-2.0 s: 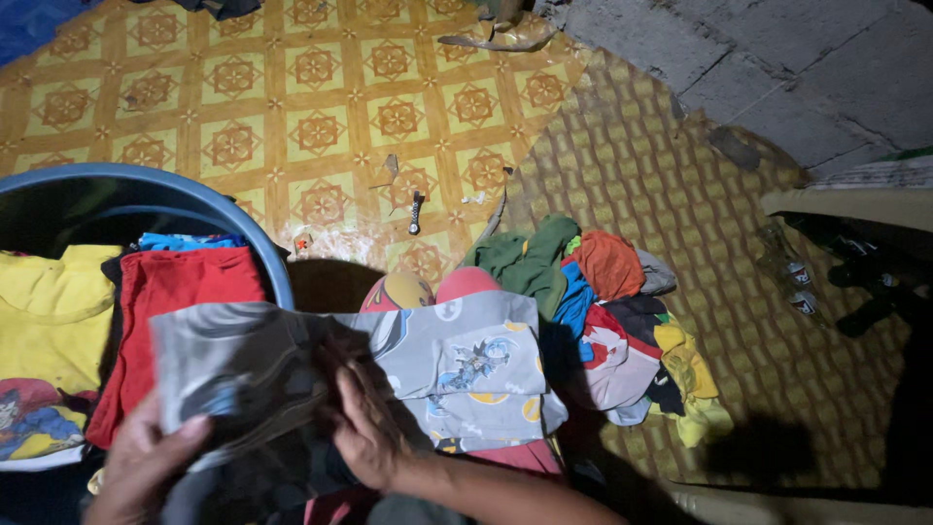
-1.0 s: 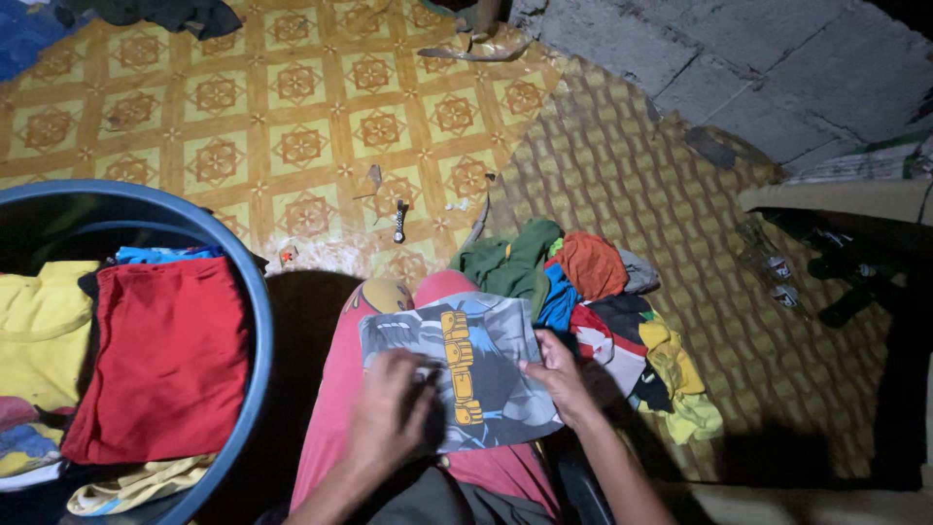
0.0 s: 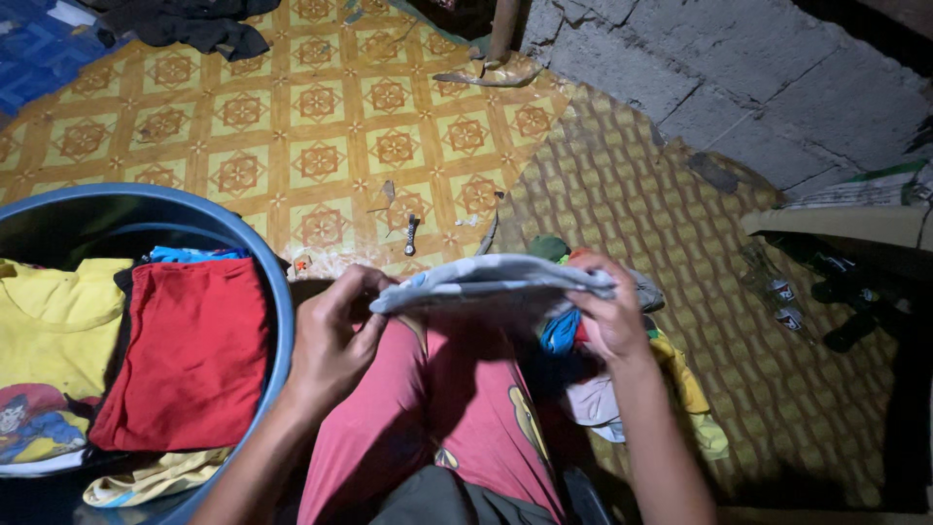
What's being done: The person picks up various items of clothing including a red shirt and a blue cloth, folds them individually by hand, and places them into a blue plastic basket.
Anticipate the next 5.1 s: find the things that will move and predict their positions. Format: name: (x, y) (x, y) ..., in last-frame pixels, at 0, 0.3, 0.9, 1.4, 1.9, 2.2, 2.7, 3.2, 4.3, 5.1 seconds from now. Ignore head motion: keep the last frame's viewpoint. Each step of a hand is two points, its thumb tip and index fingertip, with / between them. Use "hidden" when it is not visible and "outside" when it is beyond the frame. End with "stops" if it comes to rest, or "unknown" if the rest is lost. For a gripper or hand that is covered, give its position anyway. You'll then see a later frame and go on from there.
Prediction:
grey Batman shirt: (493, 284) (440, 338) (426, 364) (72, 450) outside outside outside outside hidden hidden
left hand: (381, 316)/(384, 298) (341, 405)/(355, 388) (392, 368)/(362, 320) (215, 457)/(164, 409) (56, 501)/outside (82, 469)/outside (159, 422)/(99, 362) (147, 410)/(103, 357) (505, 326)/(519, 266) (565, 356)/(576, 327)
right hand: (567, 301)/(576, 278) (542, 381)/(543, 374) (496, 343)/(508, 325) (356, 319)/(358, 267) (105, 326)/(57, 321) (78, 306)/(23, 295) (102, 355)/(62, 317) (140, 349)/(92, 314) (509, 307)/(515, 270) (572, 347)/(584, 349)

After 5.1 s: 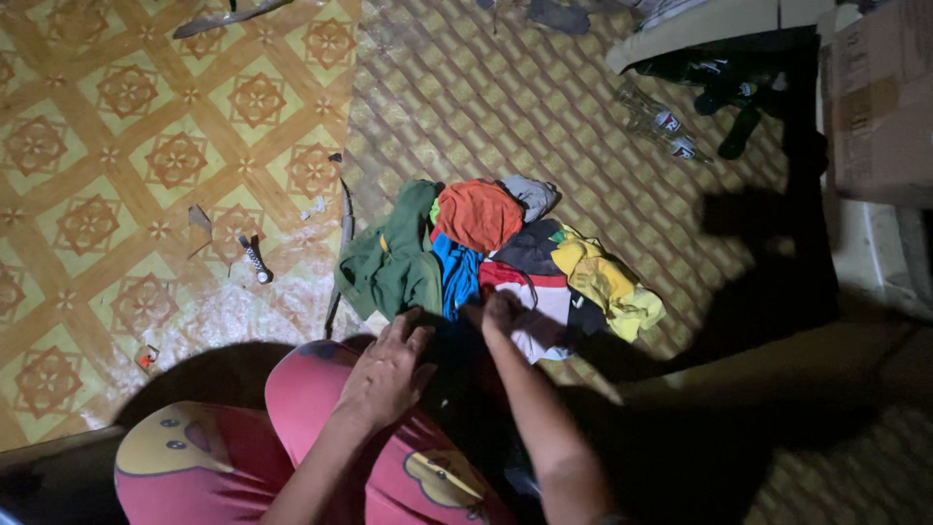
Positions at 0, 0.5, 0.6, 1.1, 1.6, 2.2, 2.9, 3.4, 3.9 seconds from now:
blue tank top with white trim: (456, 277) (475, 281) (491, 290) (438, 364) (202, 409) outside outside outside outside
left hand: (429, 368)/(428, 327) (426, 370)/(424, 341) (432, 371)/(425, 342) (436, 344)/(452, 320) (2, 424)/(108, 355) outside (141, 492)/(163, 497) outside/(193, 502) (232, 497)/(191, 465)
right hand: (463, 297)/(478, 290) (512, 257)/(509, 259) (529, 253)/(522, 252) (483, 331)/(484, 315) (416, 361)/(401, 343) (282, 420)/(271, 407) outside (234, 468)/(241, 463) (215, 496)/(219, 491)

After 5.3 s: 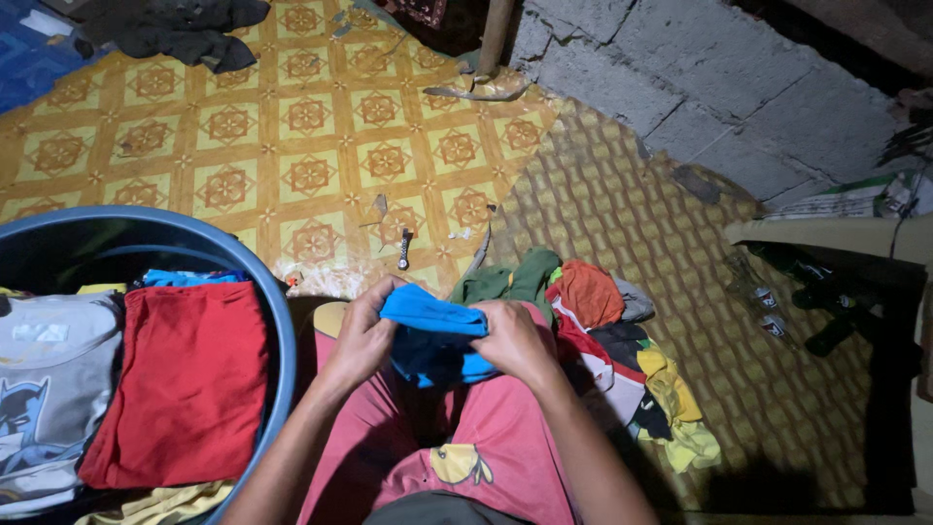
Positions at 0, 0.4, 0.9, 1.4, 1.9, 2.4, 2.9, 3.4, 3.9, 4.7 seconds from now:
blue tank top with white trim: (434, 332) (435, 329) (414, 342) (397, 338) (421, 346) (409, 349) (420, 331) (430, 307) (421, 255) (418, 273)
left hand: (403, 307)/(415, 301) (391, 349)/(386, 329) (401, 320)/(428, 312) (399, 352)/(414, 329) (410, 338)/(427, 311) (399, 356)/(420, 329) (357, 326)/(381, 294) (312, 326)/(354, 286) (395, 222)/(436, 216) (381, 237)/(364, 206)
right hand: (471, 336)/(462, 315) (479, 311)/(472, 301) (469, 313)/(473, 293) (448, 348)/(440, 345) (461, 327)/(451, 314) (436, 349)/(428, 340) (485, 321)/(493, 320) (555, 243)/(560, 242) (428, 344)/(436, 302) (519, 276)/(510, 257)

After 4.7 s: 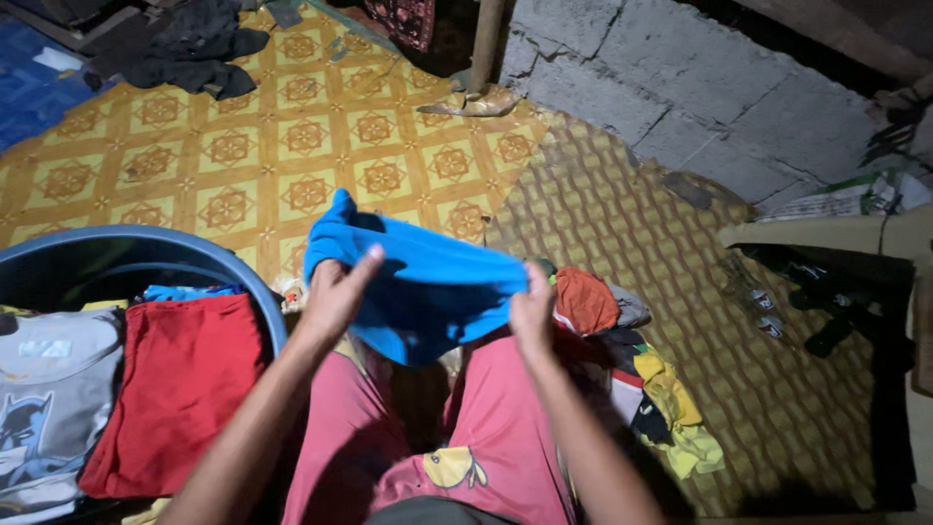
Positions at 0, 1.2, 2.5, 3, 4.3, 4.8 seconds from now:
blue tank top with white trim: (415, 284) (448, 260) (470, 244) (509, 345) (436, 412) (434, 407)
left hand: (377, 250)/(360, 221) (257, 246)/(243, 250) (346, 156)/(351, 143) (350, 179)/(363, 194) (333, 346)/(351, 356) (329, 336)/(338, 338)
right hand: (516, 285)/(507, 266) (631, 225)/(625, 209) (651, 286)/(650, 270) (701, 499)/(645, 490) (550, 343)/(545, 342) (569, 321)/(556, 317)

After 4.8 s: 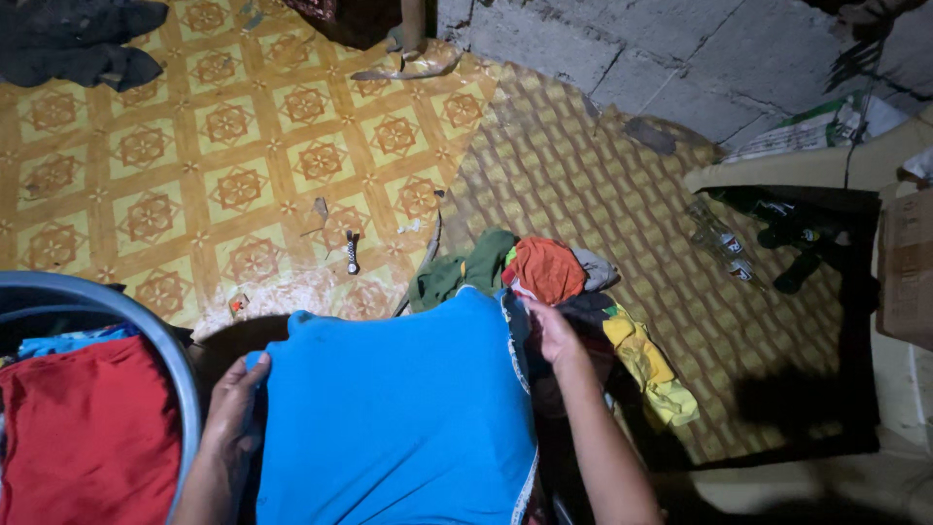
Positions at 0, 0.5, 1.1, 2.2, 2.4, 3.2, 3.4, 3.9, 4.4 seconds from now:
blue tank top with white trim: (397, 411) (400, 415) (400, 413) (397, 414) (403, 399) (412, 296) (419, 388) (425, 391) (422, 400)
left hand: (265, 357)/(277, 357) (263, 364)/(269, 359) (263, 368)/(263, 356) (250, 367)/(263, 363) (225, 355)/(231, 354) (162, 424)/(165, 396) (246, 502)/(254, 487) (280, 501)/(259, 506) outside
right hand: (528, 297)/(515, 295) (544, 287)/(526, 289) (548, 283)/(539, 277) (541, 289)/(536, 286) (561, 274)/(558, 269) (653, 273)/(648, 246) (634, 377)/(628, 349) (639, 421)/(639, 412) (639, 447)/(639, 428)

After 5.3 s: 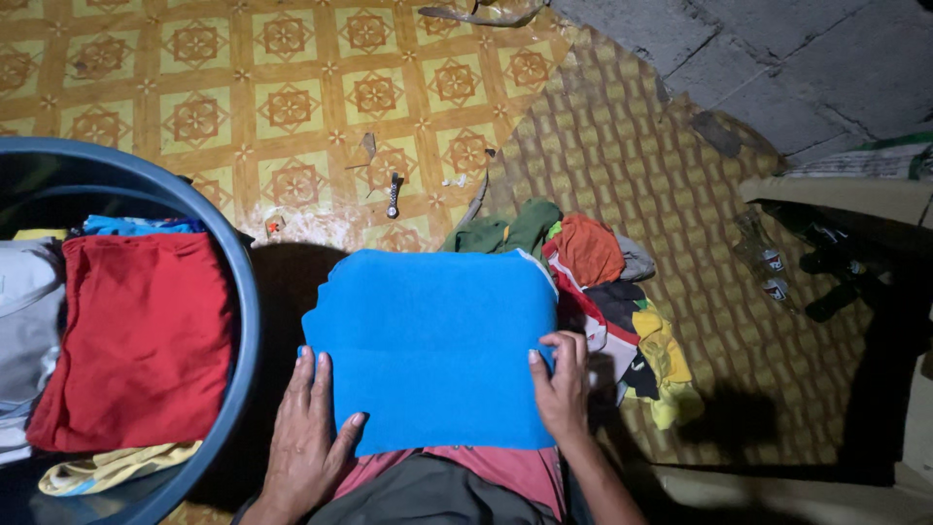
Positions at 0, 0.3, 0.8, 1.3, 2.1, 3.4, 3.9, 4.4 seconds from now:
blue tank top with white trim: (434, 353) (435, 361) (433, 369) (430, 359) (425, 385) (411, 381) (475, 388) (493, 362)
left hand: (361, 414)/(317, 355) (329, 341)/(306, 306) (377, 268)/(376, 275) (326, 263)/(316, 249) (301, 427)/(308, 400) (305, 377)/(329, 352) (510, 414)/(483, 333) (596, 394)/(577, 325)
right hand: (533, 354)/(543, 344) (546, 306)/(553, 293) (512, 266)/(513, 265) (537, 272)/(540, 268) (560, 382)/(552, 371) (506, 370)/(512, 328) (549, 361)/(506, 337) (604, 343)/(565, 335)

